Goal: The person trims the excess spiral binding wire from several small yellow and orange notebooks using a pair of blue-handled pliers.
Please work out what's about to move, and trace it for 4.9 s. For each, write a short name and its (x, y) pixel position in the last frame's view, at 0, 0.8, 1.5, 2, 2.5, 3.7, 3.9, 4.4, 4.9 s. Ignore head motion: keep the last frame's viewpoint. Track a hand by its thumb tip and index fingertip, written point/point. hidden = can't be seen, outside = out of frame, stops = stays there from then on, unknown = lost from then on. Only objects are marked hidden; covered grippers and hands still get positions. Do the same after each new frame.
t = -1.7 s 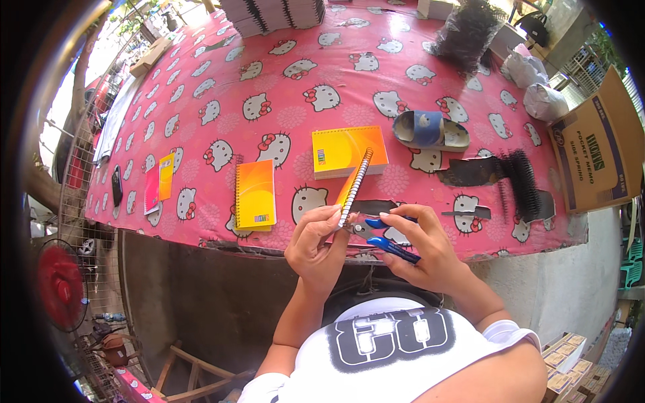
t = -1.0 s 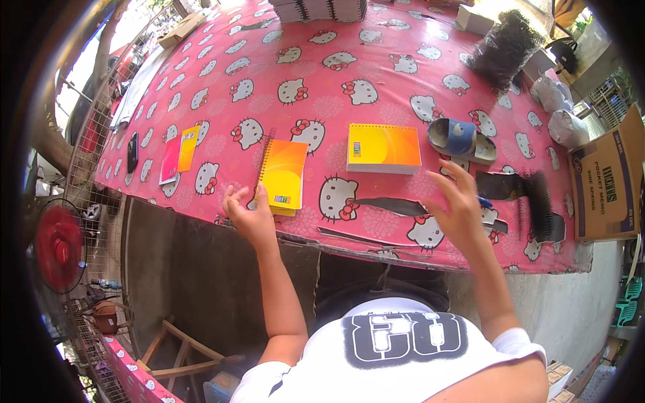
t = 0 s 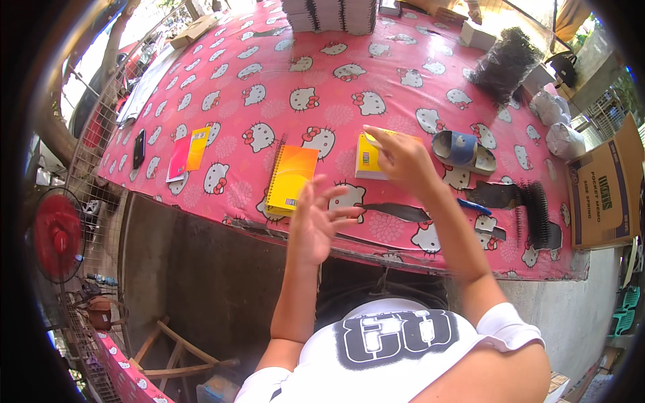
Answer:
yellow-orange notebook: (387, 151) (381, 222) (388, 224) (384, 220) (403, 258) (389, 225) stops
black spiral coil: hidden hidden hidden hidden (464, 210) (432, 236) (432, 232) (434, 235) (425, 241)
left hand: (319, 189)/(325, 181) (366, 234)/(368, 209) (396, 232)/(399, 226) (399, 228)/(399, 220) (416, 270)/(421, 263) (415, 235)/(409, 227) (412, 233)/(408, 223) (400, 238)/(404, 228) (400, 240)/(404, 230)
right hand: (377, 155)/(367, 135) (401, 238)/(405, 228) (487, 209)/(494, 205) (524, 192)/(529, 190) (456, 208)/(464, 195) (430, 239)/(426, 223) (434, 239)/(435, 218) (419, 236)/(428, 226) (424, 235)/(426, 233)

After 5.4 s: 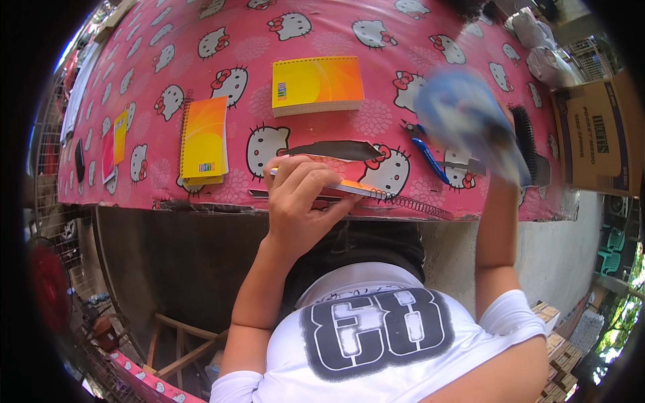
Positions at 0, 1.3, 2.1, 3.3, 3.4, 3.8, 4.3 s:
yellow-orange notebook: (333, 183) (282, 166) (294, 167) (197, 140) (201, 139) (195, 138) (195, 138)
blue-handled pliers: (425, 147) (425, 147) (431, 137) (424, 150) (422, 152) (457, 160) (457, 160)
blue slide sandal: (467, 119) (341, 157) (414, 77) stops
black spiral coil: (408, 204) hidden (320, 167) (172, 138) stops
left hand: (346, 192)/(336, 181) (290, 184)/(282, 161) (321, 202)/(307, 198) (171, 170)/(167, 176) (178, 165)/(169, 171) (233, 151)/(222, 133) (236, 150)/(226, 133)
right hand: (452, 121)/(448, 100) (354, 157)/(350, 119) (433, 146)/(444, 121) (422, 163)/(435, 137) (419, 161)/(431, 135) (288, 105)/(274, 101) (290, 105)/(288, 101)

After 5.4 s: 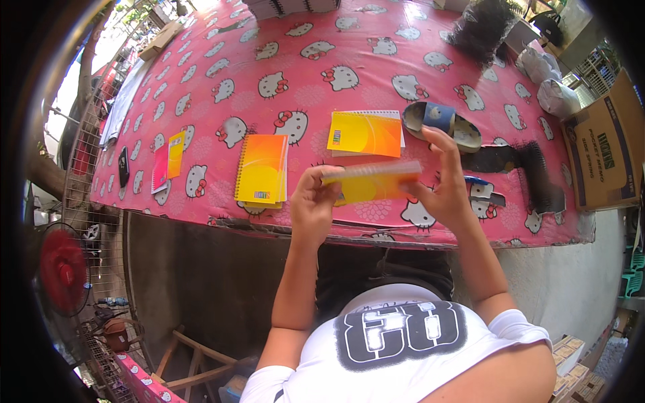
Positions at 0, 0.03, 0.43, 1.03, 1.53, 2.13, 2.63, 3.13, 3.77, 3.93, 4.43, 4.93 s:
yellow-orange notebook: (371, 182) (376, 189) (373, 201) (379, 199) (377, 199) (373, 199) (369, 201) (372, 203) (372, 202) (362, 199) (380, 201) (363, 187)
blue-handled pliers: (474, 185) (474, 185) (474, 185) (474, 185) (474, 185) (474, 185) (474, 185) (474, 185) (474, 185) (474, 185) (474, 185) (457, 196)
blue slide sandal: (441, 124) (441, 124) (441, 124) (441, 124) (441, 124) (441, 124) (441, 124) (422, 192) (421, 179) (402, 177) (444, 138) (445, 122)
black spiral coil: hidden hidden hidden (510, 152) (427, 205) (418, 204) (425, 208) (403, 206) (375, 204) (377, 204) (382, 204) (368, 186)
left hand: (341, 187)/(337, 173) (345, 196)/(342, 182) (355, 209)/(358, 185) (386, 208)/(384, 198) (393, 209)/(388, 199) (388, 212)/(389, 198) (387, 214)/(388, 198) (394, 219)/(382, 210) (378, 210)/(368, 193) (367, 209)/(354, 187) (343, 208)/(337, 188) (354, 218)/(340, 206)
right hand: (400, 182)/(406, 148) (411, 180)/(422, 148) (390, 211)/(396, 202) (506, 158)/(509, 148) (423, 211)/(420, 196) (403, 215)/(411, 194) (421, 187)/(424, 175) (440, 183)/(434, 171) (435, 172)/(425, 169) (419, 183)/(417, 160) (439, 158)/(440, 137) (456, 202)/(464, 176)

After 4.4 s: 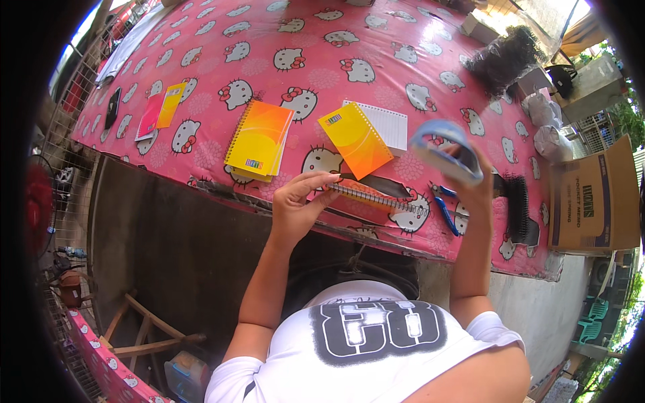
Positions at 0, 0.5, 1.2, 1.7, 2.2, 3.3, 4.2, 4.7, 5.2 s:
yellow-orange notebook: (373, 196) (366, 177) (354, 186) (260, 136) stops
yellow-orange notebook: (359, 137) (359, 137) (359, 137) (359, 137) (348, 129) (376, 121) (376, 120) (376, 121) (363, 194)
blue-handled pliers: (444, 204) (446, 209) (371, 244) (429, 214) stops
blue slide sandal: (446, 152) (449, 139) stops
black spiral coil: (375, 199) (373, 177) (372, 188) (241, 126) stops
left hand: (336, 196)/(336, 174) (351, 205)/(345, 190) (347, 220)/(346, 220) (227, 147)/(212, 149) (232, 151)/(218, 151) (230, 155)/(218, 155) (284, 164)/(275, 148) (305, 153)/(310, 148) (335, 192)/(336, 171)
right hand: (438, 169)/(445, 150) (440, 214)/(453, 192) (386, 252)/(375, 236) (376, 154)/(395, 137) (356, 131)/(365, 117) (350, 143)/(346, 135) (356, 136)/(345, 130) (365, 116)/(360, 108) (379, 210)/(393, 198)

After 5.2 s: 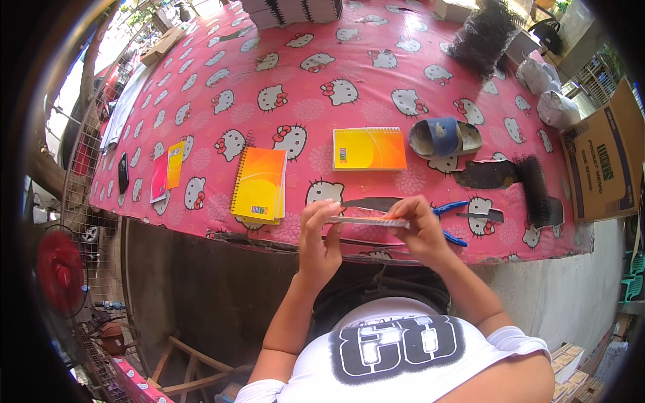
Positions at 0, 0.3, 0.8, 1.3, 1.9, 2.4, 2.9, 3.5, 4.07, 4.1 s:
yellow-orange notebook: (367, 219) (361, 223) (360, 229) (363, 221) (360, 221) (361, 222) (356, 221) stops
blue slide sandal: (444, 138) (444, 138) (444, 138) (444, 138) (444, 138) (444, 138) (444, 138) (446, 139) (422, 210) (444, 215)
black spiral coil: hidden hidden hidden (435, 214) (406, 230) (411, 238) (409, 239) (406, 241) (398, 242) (398, 242)
left hand: (339, 222)/(333, 204) (349, 237)/(346, 214) (366, 232)/(366, 224) (375, 238)/(369, 225) (379, 237)/(370, 225) (377, 238)/(372, 225) (369, 238)/(369, 224) (372, 243)/(370, 227) (373, 243)/(362, 233) (372, 243)/(362, 234)
right hand: (387, 230)/(398, 215) (378, 236)/(386, 228) (521, 177)/(528, 172) (446, 223)/(440, 211) (414, 236)/(411, 225) (406, 239)/(404, 215) (390, 236)/(394, 224) (459, 151)/(470, 126) (443, 198)/(434, 186) (441, 202)/(431, 192)

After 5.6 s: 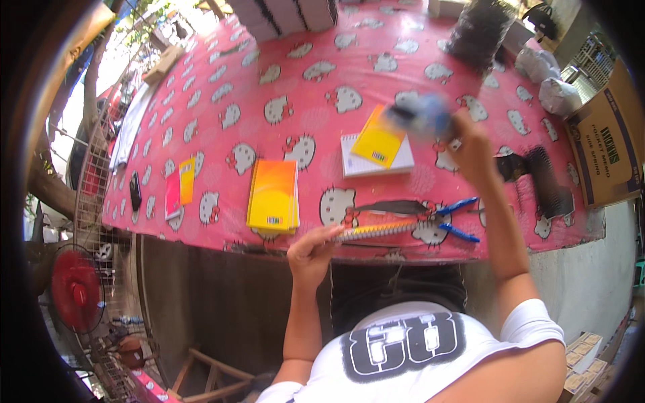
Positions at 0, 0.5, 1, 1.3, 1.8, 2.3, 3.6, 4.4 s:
yellow-orange notebook: (375, 229) (348, 220) (349, 215) (348, 218) (277, 188) stops
blue-handled pliers: (450, 220) (456, 225) (393, 261) (392, 265) (458, 211) stops
blue slide sandal: (421, 117) (447, 118) stops
black spiral coil: (377, 234) (368, 217) (367, 215) (367, 216) (253, 184) stops
left hand: (339, 240)/(335, 225) (368, 249)/(361, 240) (367, 248)/(360, 239) (360, 250)/(357, 244) (250, 212)/(245, 218) (253, 207)/(244, 207) (253, 206)/(245, 204) (251, 228)/(236, 228)
right hand: (446, 138)/(446, 123) (447, 233)/(447, 201) (391, 273)/(389, 241) (388, 271)/(386, 258) (450, 202)/(453, 182) (394, 114)/(383, 93) (368, 165)/(358, 150) (363, 167)/(354, 164)

